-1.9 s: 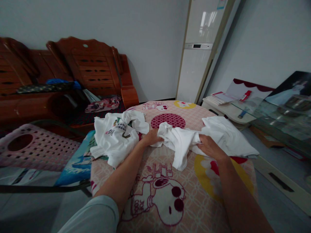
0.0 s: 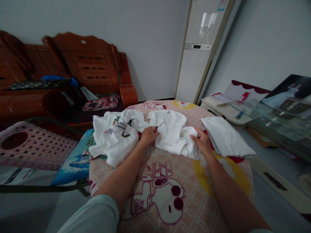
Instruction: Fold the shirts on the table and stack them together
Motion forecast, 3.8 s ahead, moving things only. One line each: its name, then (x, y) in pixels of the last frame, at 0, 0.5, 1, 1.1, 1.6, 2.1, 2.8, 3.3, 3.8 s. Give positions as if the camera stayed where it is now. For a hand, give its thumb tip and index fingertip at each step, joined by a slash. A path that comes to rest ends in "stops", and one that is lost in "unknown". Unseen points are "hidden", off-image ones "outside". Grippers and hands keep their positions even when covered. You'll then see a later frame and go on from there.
plain white T-shirt: (174, 133) (174, 134) (172, 137) (172, 137) (172, 138) (172, 137) (172, 145) (171, 144) (177, 142)
left hand: (159, 133)/(157, 134) (157, 123)/(160, 127) (143, 136)/(145, 135) (143, 136)/(144, 135) (156, 137)/(153, 133) (151, 135)/(150, 134) (150, 135)/(149, 133) (157, 132)/(156, 127) (155, 132)/(155, 124)
right hand: (189, 135)/(192, 127) (196, 132)/(195, 127) (201, 136)/(200, 133) (201, 138)/(200, 134) (200, 137)/(199, 135) (196, 136)/(198, 128) (204, 136)/(204, 135) (183, 134)/(183, 131) (201, 109)/(200, 105)

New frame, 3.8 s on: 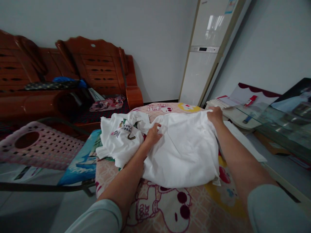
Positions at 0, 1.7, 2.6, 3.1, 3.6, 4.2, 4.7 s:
plain white T-shirt: (182, 146) (176, 139) (175, 139) (180, 142) stops
left hand: (161, 135)/(160, 126) (156, 127)/(153, 116) (154, 151)/(157, 138) (150, 155)/(154, 150) (141, 161)/(143, 160) (170, 181)/(179, 175) (180, 173)/(179, 163)
right hand: (208, 112)/(207, 108) (208, 118)/(209, 118) (206, 151)/(205, 146) (228, 152)/(229, 150) (247, 160)/(244, 160) (200, 183)/(191, 177) (195, 166)/(196, 172)

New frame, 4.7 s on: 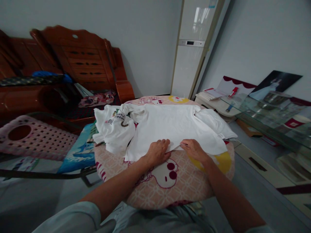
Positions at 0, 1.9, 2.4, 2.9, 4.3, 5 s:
left hand: (169, 152)/(168, 145) (139, 117)/(140, 113) (139, 120)/(140, 115) (152, 126)/(151, 120) (166, 128)/(166, 122) (152, 124)/(152, 118)
right hand: (181, 145)/(182, 150) (158, 142)/(157, 133) (158, 142)/(157, 133) (159, 142)/(158, 132) (192, 116)/(188, 115) (164, 136)/(163, 130)

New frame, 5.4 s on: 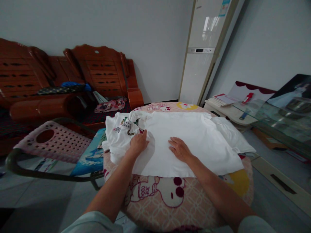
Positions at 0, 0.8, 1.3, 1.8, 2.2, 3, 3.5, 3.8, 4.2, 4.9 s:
plain white T-shirt: (178, 140) (186, 140) (188, 141) (189, 140) (189, 140) (190, 140) (190, 141) (190, 142) (183, 141) (180, 144)
left hand: (147, 141)/(146, 132) (165, 136)/(166, 132) (153, 116)/(151, 115) (168, 118)/(169, 114) (169, 116)/(172, 112) (162, 123)/(163, 123) (161, 122)/(165, 118) (164, 122)/(166, 118) (156, 120)/(158, 115) (177, 127)/(175, 121)
right hand: (170, 147)/(168, 142) (168, 144)/(168, 139) (170, 148)/(166, 142) (178, 154)/(172, 144) (179, 155)/(172, 144) (161, 165)/(165, 162) (161, 177)/(159, 172) (159, 173)/(158, 174) (148, 172)/(148, 171) (210, 139)/(209, 139)

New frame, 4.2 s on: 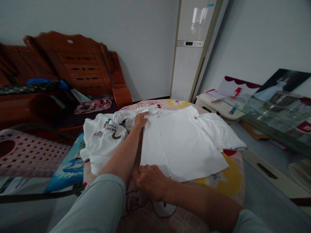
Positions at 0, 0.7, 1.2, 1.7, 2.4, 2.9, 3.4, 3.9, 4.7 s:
plain white T-shirt: (176, 140) (172, 144) (172, 144) (169, 141) (165, 145) (166, 143) stops
left hand: (146, 120)/(148, 114) (169, 126)/(166, 120) (186, 123)/(189, 118) (193, 123)/(194, 118) (165, 119)/(165, 111) (159, 117)/(160, 109) (146, 129)/(149, 128) (156, 122)/(156, 122) (157, 121)/(161, 115)
right hand: (138, 181)/(137, 180) (203, 137)/(202, 137) (206, 141)/(201, 137) (198, 143)/(193, 142) (184, 153)/(175, 145) (189, 141)/(187, 139) (177, 142)/(177, 143) (164, 168)/(158, 159) (165, 174)/(157, 166)

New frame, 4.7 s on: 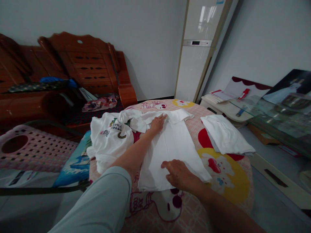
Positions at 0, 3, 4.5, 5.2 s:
left hand: (162, 122)/(166, 115) (170, 120)/(171, 114) (163, 143)/(166, 135) (165, 184)/(170, 172)
right hand: (169, 176)/(161, 167) (182, 153)/(177, 146) (180, 156)/(177, 152) (189, 180)/(180, 171)

